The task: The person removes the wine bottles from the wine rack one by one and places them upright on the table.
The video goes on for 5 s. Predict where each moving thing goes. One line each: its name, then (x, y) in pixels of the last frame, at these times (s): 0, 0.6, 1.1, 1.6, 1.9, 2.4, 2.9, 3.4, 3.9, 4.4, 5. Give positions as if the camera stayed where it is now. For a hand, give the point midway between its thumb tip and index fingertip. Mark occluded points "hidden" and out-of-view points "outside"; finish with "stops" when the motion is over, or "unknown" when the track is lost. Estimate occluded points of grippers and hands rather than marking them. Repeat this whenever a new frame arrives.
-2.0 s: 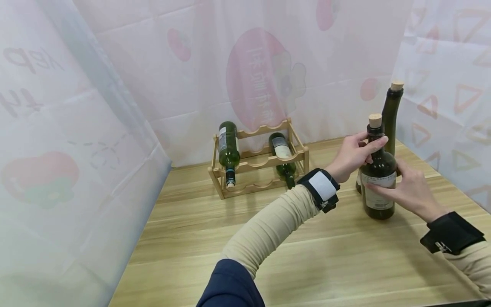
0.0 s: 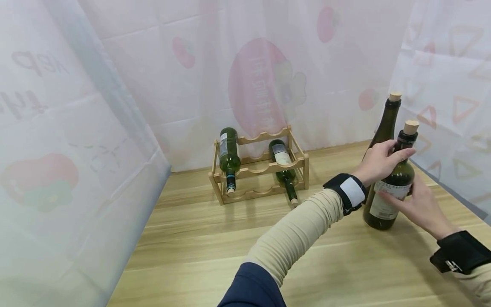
left hand: (400, 153) (382, 161) (329, 191) (290, 195) (281, 196) (273, 195) (251, 180) (229, 172) stops
right hand: (383, 183) (388, 217) (355, 221) (323, 203) (313, 195) (307, 188) (301, 187) (302, 189) (305, 191) (304, 192) (302, 195)

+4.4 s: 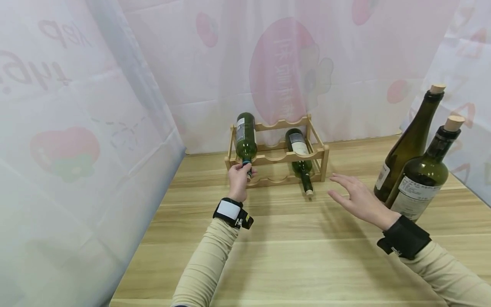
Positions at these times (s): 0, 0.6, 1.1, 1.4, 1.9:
right hand: (322, 185) (320, 188) (319, 190) (309, 185) (272, 163)

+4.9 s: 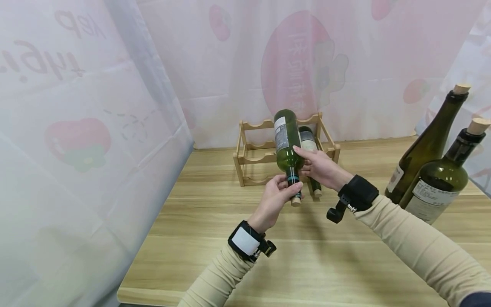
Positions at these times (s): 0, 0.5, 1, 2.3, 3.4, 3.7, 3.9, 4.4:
green wine bottle with teal neck band: (288, 148) (289, 149) (290, 145) (300, 147) (309, 147) (310, 147) stops
left hand: (290, 180) (294, 180) (294, 179) (306, 180) (316, 180) (318, 181) (319, 182) (322, 182)
right hand: (286, 151) (288, 153) (288, 151) (298, 151) (308, 151) (309, 152) stops

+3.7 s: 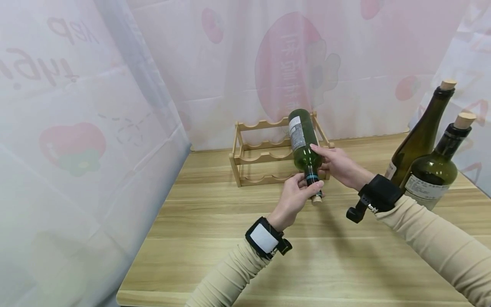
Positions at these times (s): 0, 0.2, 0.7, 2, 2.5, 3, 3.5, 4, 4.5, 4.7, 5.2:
green wine bottle with teal neck band: (305, 146) (306, 147) (308, 147) (314, 149) (315, 149) (317, 150) (318, 149) (321, 149) stops
left hand: (313, 179) (314, 179) (317, 180) (323, 182) (324, 182) stops
right hand: (303, 150) (304, 151) (307, 152) (313, 154) (314, 154) (316, 155) (316, 155) (319, 155) (331, 146) (326, 151) (315, 159)

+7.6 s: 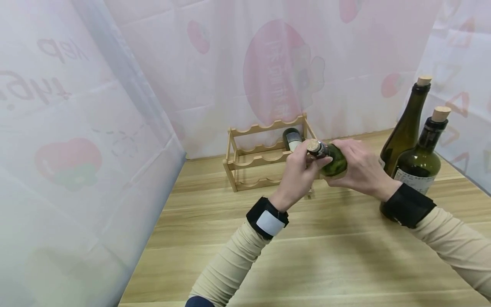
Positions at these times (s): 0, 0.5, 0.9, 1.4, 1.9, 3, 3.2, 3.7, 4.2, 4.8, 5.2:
green wine bottle with teal neck band: (332, 160) (332, 163) (337, 164) (342, 163) (348, 164) (353, 165) (354, 165) (356, 167) (359, 168) (361, 166) (365, 163)
left hand: (320, 154) (320, 150) (325, 150) (333, 149) (338, 150) (346, 149) (347, 149) (350, 145) (354, 142) (359, 137) (367, 132)
right hand: (322, 161) (322, 163) (325, 164) (331, 165) (334, 165) (340, 164) (341, 165) (343, 164) (345, 164) (351, 158) (358, 156)

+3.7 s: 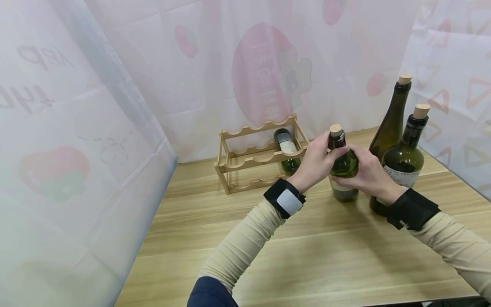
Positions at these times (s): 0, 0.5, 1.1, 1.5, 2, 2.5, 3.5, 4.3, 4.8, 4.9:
green wine bottle with teal neck band: (344, 165) (347, 166) (349, 164) (352, 161) stops
left hand: (337, 144) (341, 141) (346, 136) (353, 131) (356, 128) (356, 128) (313, 148) (287, 175) stops
right hand: (332, 163) (334, 163) (339, 157) (346, 154) (348, 151) (351, 161) (326, 189) (302, 168) (310, 172) (310, 173)

